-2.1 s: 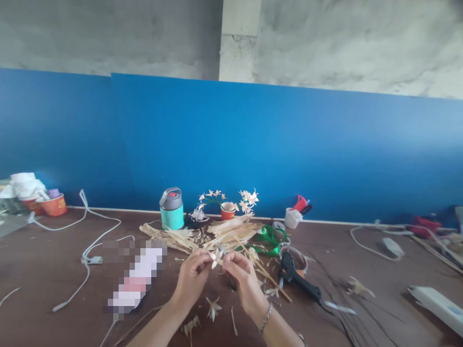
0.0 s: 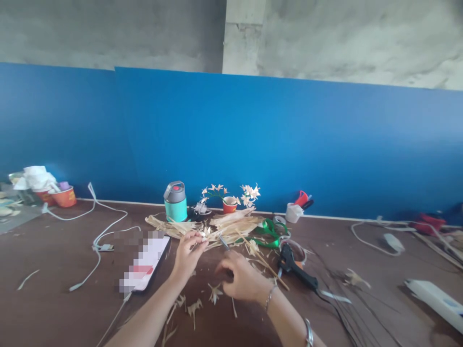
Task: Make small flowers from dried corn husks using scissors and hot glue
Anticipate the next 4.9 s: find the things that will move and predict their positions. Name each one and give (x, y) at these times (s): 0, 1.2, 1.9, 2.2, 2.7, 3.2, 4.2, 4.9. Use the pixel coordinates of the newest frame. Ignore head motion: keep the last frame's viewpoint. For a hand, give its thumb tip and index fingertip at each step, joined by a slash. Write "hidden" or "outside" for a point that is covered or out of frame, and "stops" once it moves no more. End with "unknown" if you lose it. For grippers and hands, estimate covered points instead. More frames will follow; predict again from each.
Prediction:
small corn husk flower: (206, 233) (214, 242) (206, 230) (201, 227) (217, 247) (220, 260) stops
small corn husk flower: (215, 293) (220, 244) (211, 234) (206, 229) (220, 250) (221, 263) stops
left hand: (206, 242)/(207, 244) (213, 248)/(213, 252) (211, 242)/(210, 244) (205, 239)/(205, 239) (212, 252)/(213, 254) (210, 262)/(213, 262) (213, 265)/(216, 263) (206, 255)/(207, 258)
right hand: (227, 282)/(216, 278) (228, 248)/(231, 257) (230, 244)/(228, 250) (230, 245)/(230, 253) (238, 247)/(234, 247) (241, 255)/(235, 253) (240, 255)/(236, 256) (237, 254)/(233, 256)

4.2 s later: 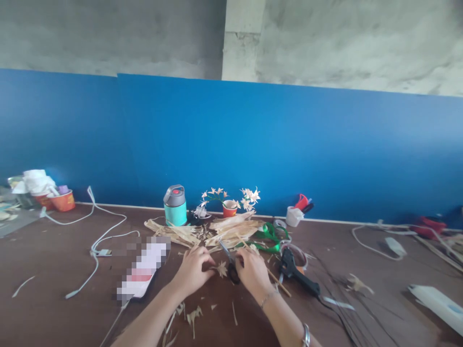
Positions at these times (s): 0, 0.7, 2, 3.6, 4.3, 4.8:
left hand: (212, 271)/(216, 268) (205, 260)/(206, 263) (207, 251)/(206, 257) (197, 223)/(199, 224) (190, 246)/(199, 247) (195, 248)/(207, 237)
right hand: (240, 260)/(236, 261) (237, 259)/(233, 261) (241, 259)/(236, 259) outside (236, 239)/(229, 241) (241, 241)/(233, 242)

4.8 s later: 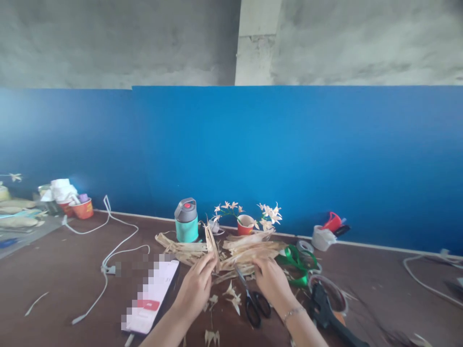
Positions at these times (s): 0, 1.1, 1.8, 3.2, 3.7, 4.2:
short corn husk piece: (211, 245) (214, 260) (215, 263) (212, 254) (192, 256) hidden
long tapered corn husk: hidden hidden hidden (252, 252) (252, 227) (229, 231)
left hand: (206, 272)/(220, 259) (206, 276)/(223, 265) (216, 280)/(223, 279) (205, 270)/(216, 263) (183, 265)/(188, 250) (225, 259)/(224, 250)
right hand: (258, 266)/(249, 266) (266, 273)/(251, 258) (268, 268)/(257, 263) (272, 263)/(264, 256) (262, 256)/(262, 253) (237, 261)/(240, 263)

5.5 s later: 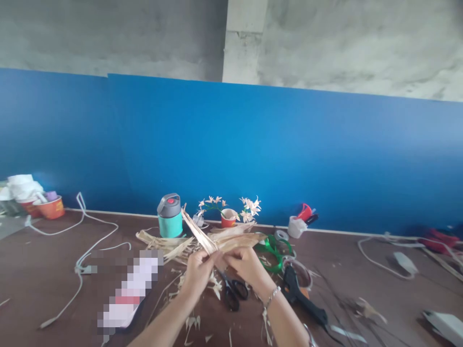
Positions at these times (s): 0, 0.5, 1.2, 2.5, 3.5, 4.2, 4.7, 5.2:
black-handled scissors: (229, 288) (226, 276) (224, 259) (221, 259) (224, 259) (225, 262) stops
long tapered corn husk: (200, 234) (183, 236) (186, 238) (188, 235) (191, 230) (195, 227) (200, 226) (202, 224)
left hand: (218, 250)/(220, 256) (208, 242)/(207, 248) (206, 242)/(206, 245) (207, 240)/(206, 243) (207, 239)/(207, 242) (208, 242)/(207, 245) (208, 241)/(204, 239) (210, 245)/(210, 248)
right hand: (226, 257)/(227, 267) (240, 298)/(230, 284) (218, 265)/(219, 263) (213, 267)/(218, 266) (215, 271)/(220, 266) (217, 276)/(222, 272) (220, 273)/(224, 268) unknown

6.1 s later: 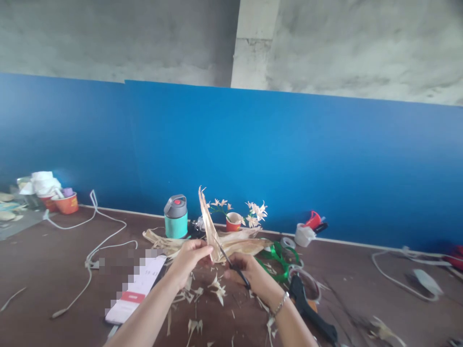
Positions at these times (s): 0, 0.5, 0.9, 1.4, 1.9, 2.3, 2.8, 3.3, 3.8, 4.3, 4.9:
long tapered corn husk: (210, 227) (213, 225) (211, 228) (207, 227) (205, 227) (204, 226) (203, 226) (203, 226) (203, 228) stops

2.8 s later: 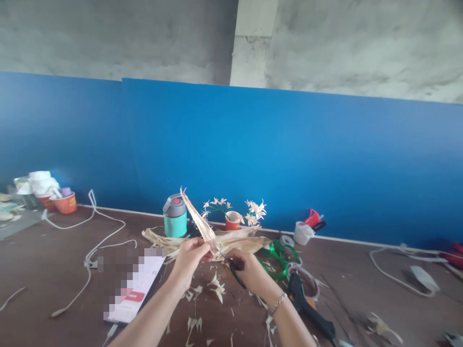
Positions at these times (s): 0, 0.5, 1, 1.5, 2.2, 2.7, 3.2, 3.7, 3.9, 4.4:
long tapered corn husk: (202, 225) (202, 225) (202, 227) (200, 229) (201, 230) (199, 230) (192, 224) (197, 219) (196, 219) (203, 222)
left hand: (212, 244)/(211, 249) (214, 244)/(212, 250) (216, 245)/(214, 251) (219, 245)/(217, 250) (214, 242)/(211, 246) (215, 242)/(212, 247) (204, 235)/(202, 234) (204, 235)/(203, 230) (205, 235)/(204, 231) (209, 239)/(208, 238)

